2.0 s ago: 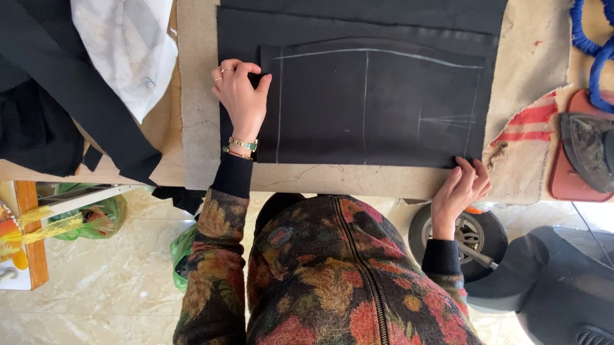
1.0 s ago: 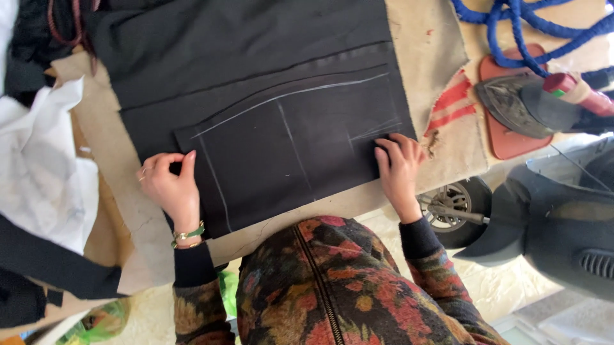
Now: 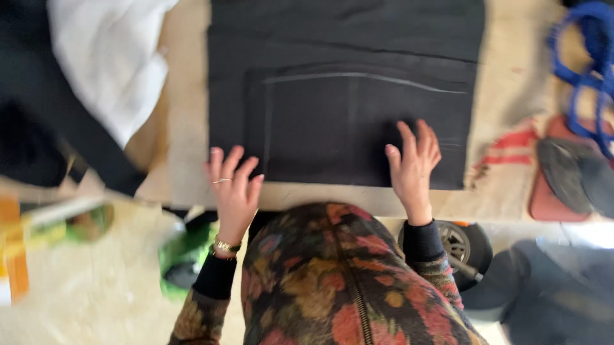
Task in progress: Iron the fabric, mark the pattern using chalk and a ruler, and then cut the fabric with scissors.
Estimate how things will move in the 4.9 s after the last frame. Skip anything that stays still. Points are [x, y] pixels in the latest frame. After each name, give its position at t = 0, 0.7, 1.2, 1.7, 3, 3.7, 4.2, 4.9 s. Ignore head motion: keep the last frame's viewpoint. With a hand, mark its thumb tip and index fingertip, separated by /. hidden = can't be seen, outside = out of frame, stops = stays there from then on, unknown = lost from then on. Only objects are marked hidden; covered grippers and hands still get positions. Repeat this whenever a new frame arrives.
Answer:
left hand: [262, 174]/[255, 158] [243, 155]/[241, 145] [295, 74]/[288, 59] [297, 62]/[289, 66] [366, 78]/[367, 62] [365, 63]/[360, 63] stops
right hand: [388, 148]/[400, 126] [358, 147]/[373, 126] [365, 147]/[375, 128] [368, 144]/[377, 126] [391, 173]/[391, 162] [474, 183]/[475, 172] [471, 183]/[473, 172] [489, 195]/[485, 178]

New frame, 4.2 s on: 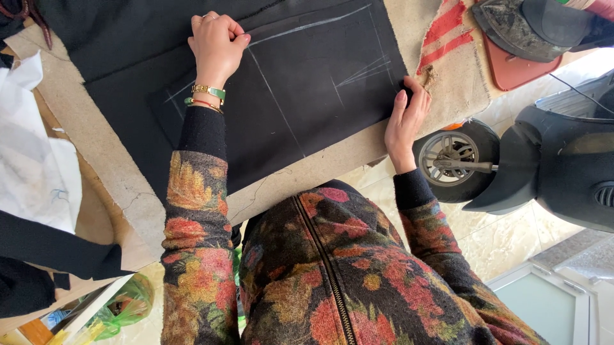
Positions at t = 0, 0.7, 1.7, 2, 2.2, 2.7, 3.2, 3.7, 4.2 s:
large tailor's scissors: [23, 11] [23, 11] [23, 11] [23, 11] [23, 11] [23, 11] [23, 11] [23, 11] outside
left hand: [248, 36]/[243, 42] [244, 35]/[241, 42] [270, 99]/[252, 71] [265, 170]/[240, 146] [247, 175]/[223, 153] [207, 183]/[196, 162] [203, 176]/[195, 165] [194, 132]/[183, 118] [46, 12]/[29, 5]
right hand: [405, 94]/[405, 80] [428, 95]/[419, 80] [376, 100]/[381, 76] [331, 101]/[340, 71] [333, 101]/[340, 71] [338, 97]/[345, 68] [369, 86]/[378, 60] [312, 106]/[316, 79] [313, 95]/[315, 72]

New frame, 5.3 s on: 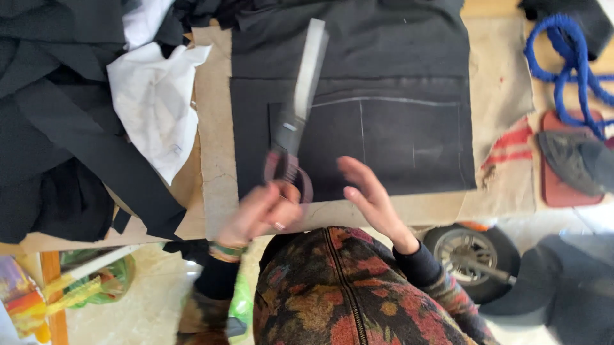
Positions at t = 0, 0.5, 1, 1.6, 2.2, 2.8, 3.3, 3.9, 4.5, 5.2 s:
large tailor's scissors: [291, 129] [466, 189] [518, 253] [515, 239] [491, 217] [486, 201] [488, 189] [480, 179] [477, 169] [467, 154]
left hand: [273, 183]/[297, 203] [399, 244]/[402, 238] [450, 192]/[457, 185] [453, 186]/[459, 183] [453, 186]/[460, 183] [452, 187]/[461, 182] [453, 184]/[463, 181] stops
right hand: [345, 191]/[347, 157] [422, 208]/[426, 190] [527, 277]/[494, 252] [516, 265]/[486, 243] [484, 239]/[463, 220] [480, 225]/[456, 217] [480, 213]/[459, 210] [469, 197]/[456, 201] [466, 186]/[454, 197] [458, 168]/[449, 176]

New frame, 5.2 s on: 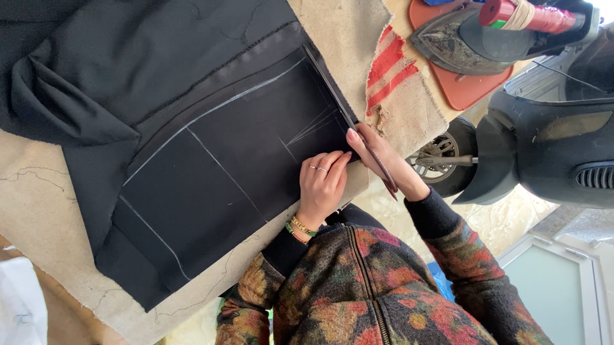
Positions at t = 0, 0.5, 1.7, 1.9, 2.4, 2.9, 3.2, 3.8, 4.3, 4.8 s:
large tailor's scissors: [345, 116] [348, 118] [360, 159] [302, 169] [259, 176] [260, 179] [251, 173] [405, 40] outside [362, 7]
large black fabric sheet: [171, 62] [171, 62] [175, 72] stops
left hand: [343, 162]/[349, 156] [349, 165]/[349, 153] outside outside [159, 182]/[153, 171] [160, 173]/[154, 177] [154, 173]/[150, 176] [269, 175]/[259, 164] [339, 98]/[313, 85] [342, 89]/[318, 70]
right hand: [349, 130]/[350, 136] [350, 132]/[351, 140] [372, 211]/[368, 153] [327, 225]/[315, 157] [296, 224]/[270, 165] [290, 221]/[269, 168] [282, 213]/[261, 168] [449, 61]/[425, 45] outside outside/[382, 13]

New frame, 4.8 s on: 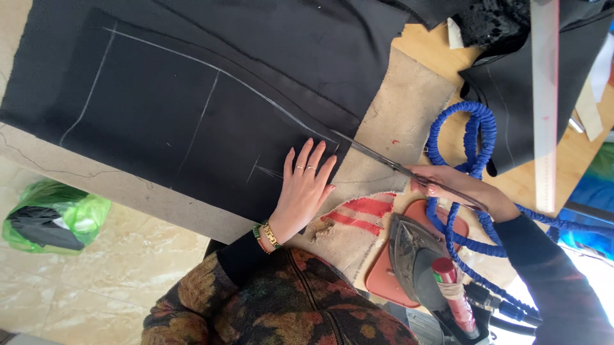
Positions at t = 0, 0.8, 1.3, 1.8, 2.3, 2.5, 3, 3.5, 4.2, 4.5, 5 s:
large tailor's scissors: [397, 167] [386, 161] [385, 161] [366, 155] [353, 151] [349, 149] [334, 139] [320, 127] [306, 111] [308, 110] [292, 101]
left hand: [330, 186]/[334, 159] [327, 184]/[329, 157] [320, 171]/[316, 140] [308, 152]/[301, 123] [295, 138]/[285, 109] [290, 135]/[280, 106] [282, 127]/[270, 96] [267, 113]/[251, 82] [243, 102]/[226, 69] [236, 100]/[219, 67] [232, 101]/[217, 66]
right hand: [423, 190]/[402, 184] [410, 181]/[393, 159] [404, 175]/[389, 154] [384, 174]/[365, 157] [371, 170]/[353, 156] [367, 168]/[350, 158] [353, 157]/[338, 149] [336, 139]/[325, 131] [319, 123]/[313, 117] [323, 123]/[317, 125] [309, 114]/[305, 128]

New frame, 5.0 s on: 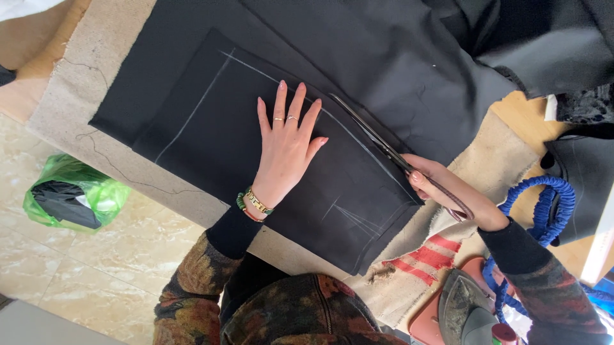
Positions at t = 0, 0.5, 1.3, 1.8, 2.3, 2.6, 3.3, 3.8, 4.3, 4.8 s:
large tailor's scissors: [387, 149] [381, 141] [373, 127] [359, 112] [344, 103] [336, 97] [313, 90] [298, 86] [302, 86] [297, 90]
left hand: [324, 136]/[319, 103] [319, 133]/[314, 99] [308, 123]/[301, 89] [288, 112]/[277, 76] [283, 110]/[269, 73] [270, 100]/[250, 64] [257, 90]/[235, 55] [252, 90]/[231, 53] [255, 97]/[233, 54] [256, 96]/[233, 55]
right hand: [408, 168]/[391, 175] [400, 157]/[387, 170] [396, 146]/[377, 144] [378, 130]/[365, 126] [361, 120]/[350, 115] [357, 120]/[343, 116] [324, 111]/[333, 117] [312, 113]/[316, 112] [316, 111]/[323, 96] [305, 115]/[311, 99]

